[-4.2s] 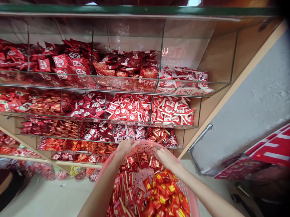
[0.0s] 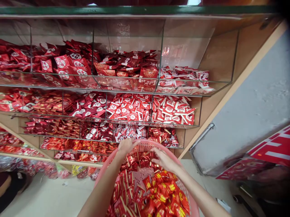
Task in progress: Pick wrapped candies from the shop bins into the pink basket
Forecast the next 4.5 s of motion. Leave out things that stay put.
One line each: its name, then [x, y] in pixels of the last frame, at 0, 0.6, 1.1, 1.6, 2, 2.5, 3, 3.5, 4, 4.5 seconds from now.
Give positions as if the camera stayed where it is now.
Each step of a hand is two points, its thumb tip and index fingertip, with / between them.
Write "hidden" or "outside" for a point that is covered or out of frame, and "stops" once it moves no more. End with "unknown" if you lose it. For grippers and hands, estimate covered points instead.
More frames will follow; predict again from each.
right hand: [152, 160]/[148, 152] [140, 176]/[135, 173] [147, 181]/[148, 181] unknown

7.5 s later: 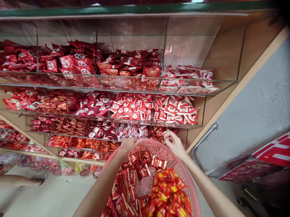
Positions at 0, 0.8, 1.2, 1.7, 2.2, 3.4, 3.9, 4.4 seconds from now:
right hand: [165, 139]/[165, 138] [154, 174]/[143, 168] [151, 180]/[137, 175] [148, 158]/[145, 159] [161, 138]/[163, 141] [139, 165]/[138, 164] [159, 131]/[161, 134] [156, 134]/[159, 132]

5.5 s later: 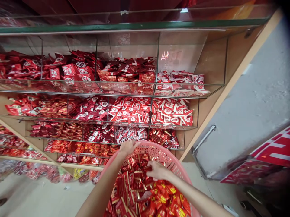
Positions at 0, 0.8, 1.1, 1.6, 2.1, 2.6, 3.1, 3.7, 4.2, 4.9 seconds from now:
pink plastic basket: [148, 187] [147, 183] [146, 184] [145, 183] [145, 184] [146, 184] [146, 183] [145, 182] [146, 183] [146, 180]
right hand: [149, 175]/[147, 171] [159, 139]/[159, 135] [158, 143]/[159, 137] [157, 140]/[160, 139] [151, 143]/[153, 139] [140, 181]/[137, 169] [158, 139]/[157, 138] [160, 141]/[159, 135] [146, 164]/[143, 154] [137, 156]/[137, 157]

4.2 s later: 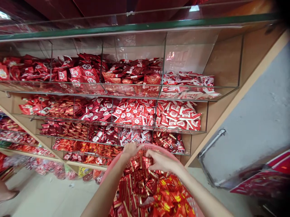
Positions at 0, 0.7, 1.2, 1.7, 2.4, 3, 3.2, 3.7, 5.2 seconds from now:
pink plastic basket: [149, 188] [149, 185] [148, 184] [147, 182] [147, 183] [147, 186] stops
red candy with gold edges: hidden hidden hidden hidden hidden [167, 139] [166, 139] [156, 160] hidden
right hand: [150, 168]/[147, 158] [140, 160]/[141, 160] [156, 143]/[159, 138] [157, 142]/[159, 141] [160, 139]/[159, 142] [168, 135]/[166, 136] [167, 133]/[165, 132] [150, 155]/[152, 156] [162, 141]/[165, 146]

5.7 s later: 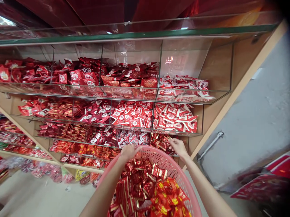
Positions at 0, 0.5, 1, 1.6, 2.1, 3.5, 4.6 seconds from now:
right hand: [168, 139]/[168, 143] [156, 150]/[159, 153] [159, 158]/[158, 159] [150, 152]/[151, 156] [156, 146]/[155, 144] [163, 143]/[164, 145] [165, 141]/[166, 138]

